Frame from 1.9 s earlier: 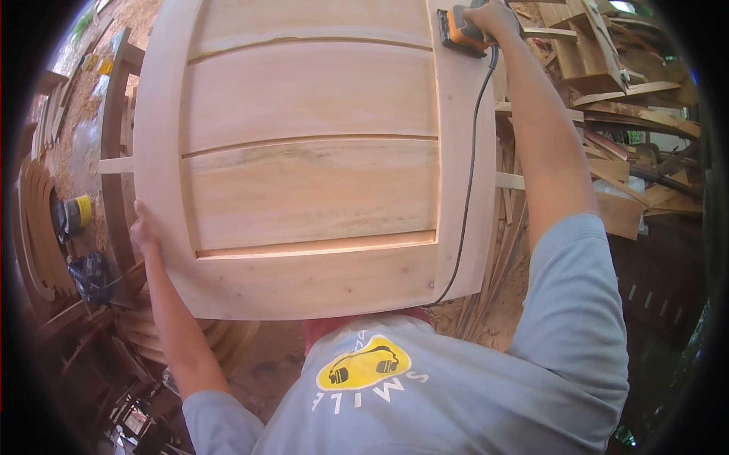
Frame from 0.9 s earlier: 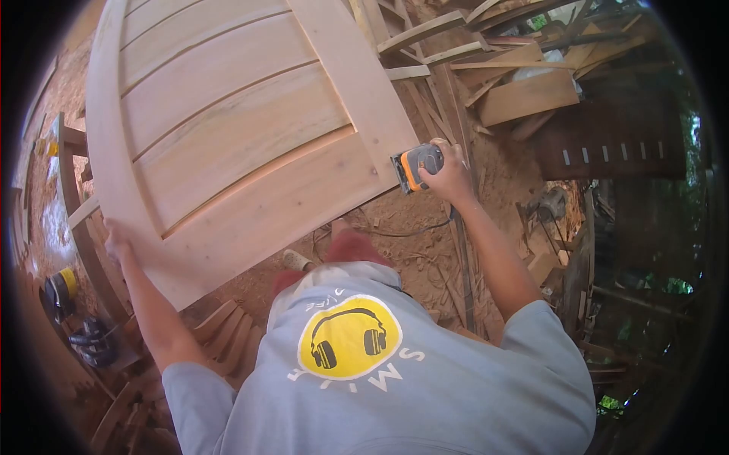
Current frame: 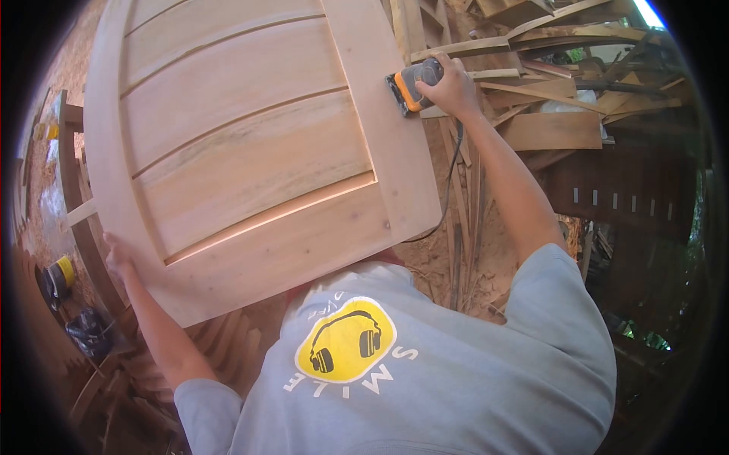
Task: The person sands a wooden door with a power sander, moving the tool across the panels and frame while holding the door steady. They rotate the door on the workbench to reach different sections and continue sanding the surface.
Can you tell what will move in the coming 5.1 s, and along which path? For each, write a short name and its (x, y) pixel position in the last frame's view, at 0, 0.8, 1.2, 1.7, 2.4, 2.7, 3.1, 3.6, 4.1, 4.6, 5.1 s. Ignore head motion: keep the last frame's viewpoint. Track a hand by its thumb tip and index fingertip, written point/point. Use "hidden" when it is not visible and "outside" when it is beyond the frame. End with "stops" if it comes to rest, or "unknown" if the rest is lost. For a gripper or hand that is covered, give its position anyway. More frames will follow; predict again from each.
orange and gray corded power sander: (415, 86) (384, 29) (374, 5) outside outside (346, 18) (382, 130) (389, 135) (344, 9) outside (334, 21)
right hand: (419, 82)/(429, 56) (387, 20)/outside outside outside outside (346, 7)/outside (390, 126)/(400, 93) (393, 130)/(405, 98) outside outside (335, 13)/outside

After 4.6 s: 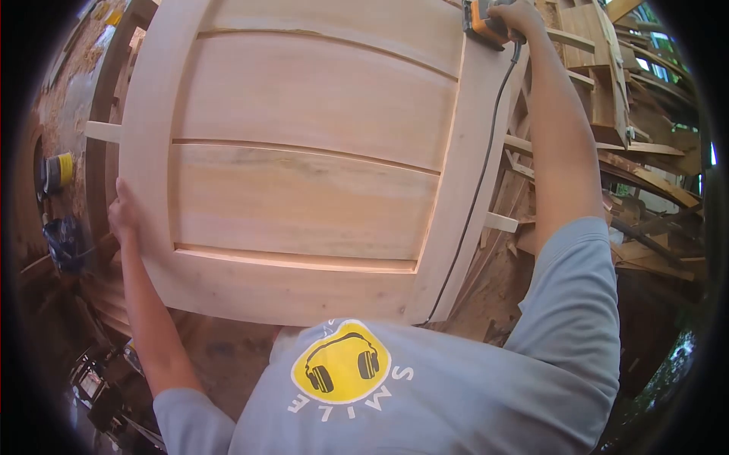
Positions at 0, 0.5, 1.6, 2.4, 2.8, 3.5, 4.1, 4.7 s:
orange and gray corded power sander: (487, 20) (471, 105) (487, 243) (493, 235) (440, 327) (346, 226) (187, 191) (291, 203)
left hand: (120, 178)/(127, 197) (120, 175)/(123, 197) (120, 171)/(121, 194) (122, 161)/(120, 182) (120, 177)/(121, 190) (117, 181)/(122, 195) stops
right hand: (493, 11)/(504, 4) (478, 100)/(500, 75) (490, 251)/(517, 225) (497, 244)/(526, 219) (440, 333)/(471, 318) (353, 231)/(367, 185) (198, 193)/(173, 151) (316, 217)/(292, 170)

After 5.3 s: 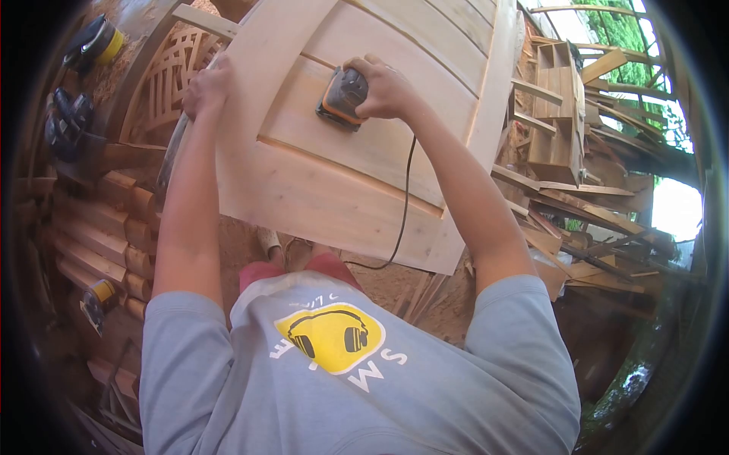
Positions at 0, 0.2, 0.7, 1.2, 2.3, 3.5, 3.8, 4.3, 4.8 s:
orange and gray corded power sander: (343, 98) (329, 89) (409, 145) (358, 120) (375, 83) (369, 115) (311, 98) (294, 117) (283, 125)
right hand: (364, 107)/(347, 70) (348, 97)/(332, 60) (423, 158)/(423, 122) (376, 130)/(371, 92) (379, 71)/(401, 54) (375, 109)/(395, 88) (312, 90)/(330, 59) (295, 97)/(311, 78) (288, 104)/(296, 95)

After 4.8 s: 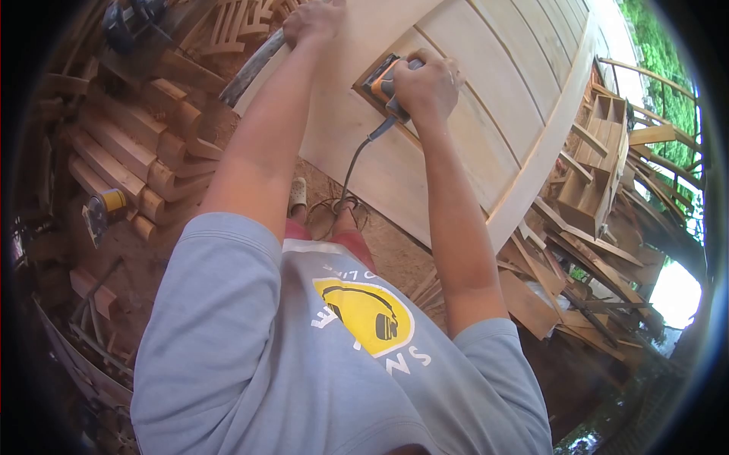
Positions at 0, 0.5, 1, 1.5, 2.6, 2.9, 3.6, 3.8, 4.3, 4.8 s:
orange and gray corded power sander: (390, 83) (394, 82) (425, 99) (475, 165) (524, 151) (536, 132) (516, 43) (503, 24) (485, 1) (484, 0)
right hand: (405, 65)/(411, 61) (411, 60)/(416, 57) (438, 84)/(442, 79) (487, 160)/(492, 153) (534, 147)/(537, 138) (547, 127)/(549, 120) (528, 31)/(529, 25) (515, 9)/(514, 4) outside outside

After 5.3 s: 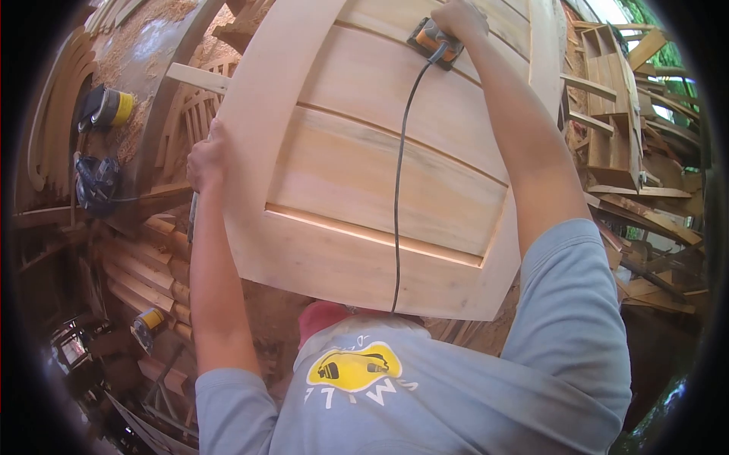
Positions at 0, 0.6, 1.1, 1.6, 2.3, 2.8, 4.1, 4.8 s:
orange and gray corded power sander: (435, 42) (482, 68) (431, 39) (390, 26) (378, 23) (452, 50) (512, 83) (487, 147)
right hand: (441, 18)/(445, 14) (491, 46)/(495, 40) (435, 20)/(441, 12) (389, 3)/outside outside (458, 35)/(465, 26) (517, 71)/(520, 62) (497, 136)/(499, 124)

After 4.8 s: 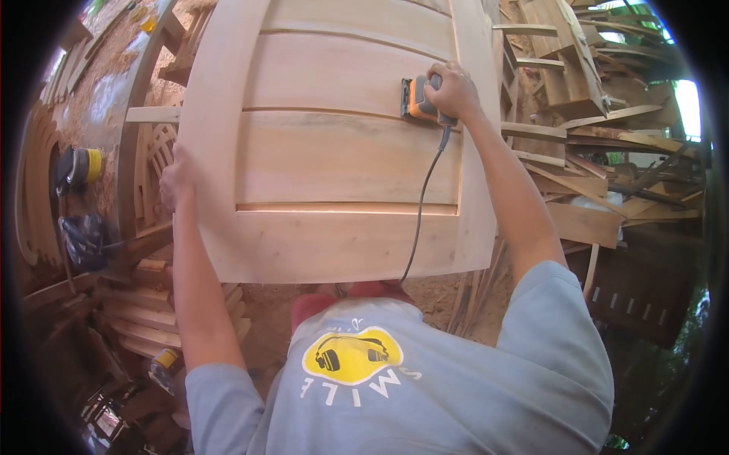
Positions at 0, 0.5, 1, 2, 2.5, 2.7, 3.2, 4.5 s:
orange and gray corded power sander: (425, 99) (349, 94) (285, 91) (377, 80) (418, 89) (430, 70) (441, 67) (295, 42)
right hand: (430, 86)/(430, 75) (347, 74)/(352, 65) (277, 69)/(284, 58) (378, 59)/(383, 50) (423, 70)/(426, 60) (434, 58)/(436, 49) (444, 54)/(446, 44) (286, 25)/(287, 13)

